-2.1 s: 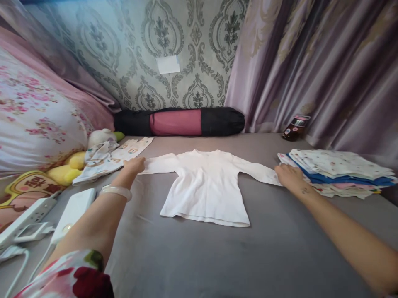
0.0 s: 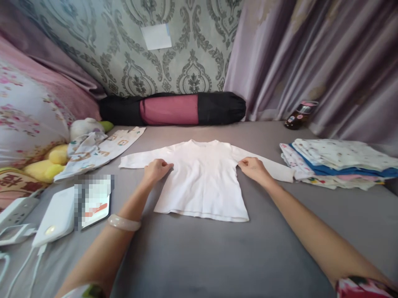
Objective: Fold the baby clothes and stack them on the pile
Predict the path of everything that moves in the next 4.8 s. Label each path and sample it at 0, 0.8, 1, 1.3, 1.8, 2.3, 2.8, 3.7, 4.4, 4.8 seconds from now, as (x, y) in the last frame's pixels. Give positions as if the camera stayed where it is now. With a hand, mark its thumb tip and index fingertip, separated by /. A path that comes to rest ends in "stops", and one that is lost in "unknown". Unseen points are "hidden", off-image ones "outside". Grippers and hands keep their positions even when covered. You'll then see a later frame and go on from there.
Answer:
left hand: (172, 164)/(167, 168) (176, 168)/(173, 167) (173, 167)/(173, 165) (170, 167)/(169, 166) (170, 191)/(164, 180) (166, 195)/(169, 190) (181, 188)/(180, 188) (234, 203)/(217, 174) (223, 186)/(200, 168) (217, 180)/(199, 168)
right hand: (240, 162)/(239, 165) (235, 167)/(236, 170) (237, 167)/(238, 167) (238, 168)/(241, 168) (235, 200)/(245, 211) (240, 205)/(252, 212) (238, 197)/(243, 204) (206, 153)/(209, 147) (221, 144)/(217, 142) (210, 140)/(206, 140)

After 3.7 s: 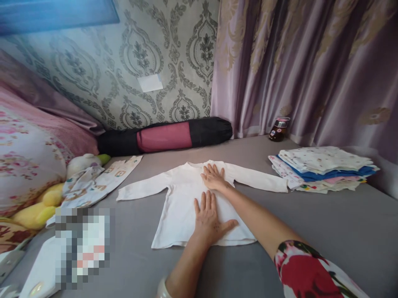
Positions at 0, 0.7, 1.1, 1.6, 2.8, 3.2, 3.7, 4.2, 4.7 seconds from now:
left hand: (236, 222)/(215, 194) (223, 205)/(198, 190) (215, 200)/(196, 189) (210, 199)/(185, 187) unknown
right hand: (202, 174)/(204, 168) (215, 163)/(211, 161) (204, 161)/(201, 161) (189, 164)/(187, 164) (181, 175)/(181, 167) (204, 180)/(198, 179) (270, 174)/(265, 176) (275, 180)/(274, 179) (260, 159)/(259, 158)

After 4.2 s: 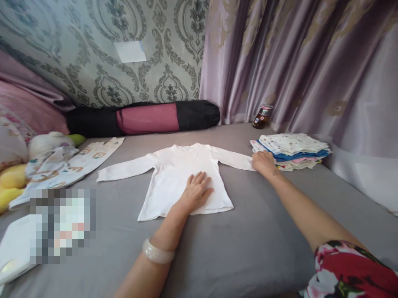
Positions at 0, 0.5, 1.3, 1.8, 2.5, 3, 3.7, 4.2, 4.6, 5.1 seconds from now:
left hand: (211, 190)/(211, 179) (227, 201)/(228, 188) (210, 160)/(213, 159) (217, 159)/(213, 150) (218, 157)/(210, 147) (182, 154)/(181, 154) (186, 158)/(186, 155) (182, 156)/(181, 151) (178, 156)/(176, 151) (176, 159)/(174, 153)
right hand: (254, 160)/(253, 160) (243, 141)/(243, 141) (237, 131)/(239, 129) (242, 129)/(243, 128) (222, 130)/(224, 127) (197, 141)/(198, 141) (218, 142)/(217, 140) (210, 147)/(208, 145) (198, 153)/(199, 146) (182, 160)/(184, 154)

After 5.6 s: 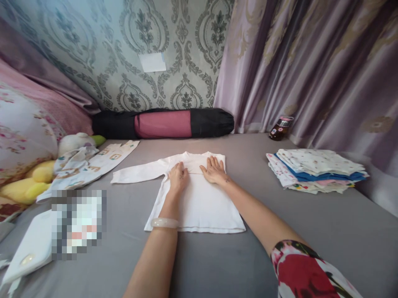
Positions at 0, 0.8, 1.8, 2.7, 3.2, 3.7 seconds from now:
left hand: (185, 169)/(183, 163) (186, 170)/(184, 163) (189, 181)/(180, 173) (191, 183)/(176, 176) stops
right hand: (201, 166)/(209, 158) (212, 163)/(220, 156) (203, 161)/(209, 153) (183, 164)/(183, 157) (181, 163)/(182, 157) (177, 162)/(180, 155)

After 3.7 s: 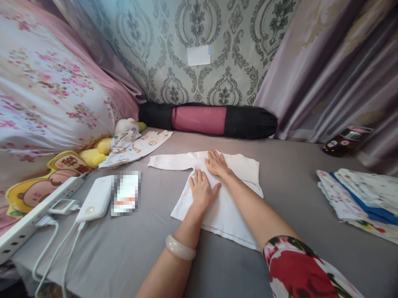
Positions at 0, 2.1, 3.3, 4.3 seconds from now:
right hand: (206, 159)/(209, 152) (169, 150)/(167, 144) (242, 168)/(240, 165) (206, 162)/(200, 161)

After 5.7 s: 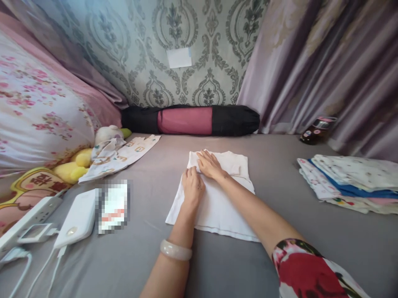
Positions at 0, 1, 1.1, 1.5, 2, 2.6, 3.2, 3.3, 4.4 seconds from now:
left hand: (197, 177)/(197, 168) (207, 181)/(206, 173) (208, 181)/(206, 173) (208, 182)/(206, 174) (208, 181)/(206, 173) (208, 182)/(207, 173) (204, 179)/(195, 171) stops
right hand: (199, 160)/(197, 154) (214, 164)/(216, 156) (216, 164)/(218, 157) (217, 165)/(219, 158) (228, 161)/(232, 156) (223, 160)/(229, 153) (199, 160)/(201, 153) (199, 160)/(201, 153) (223, 171)/(223, 162)

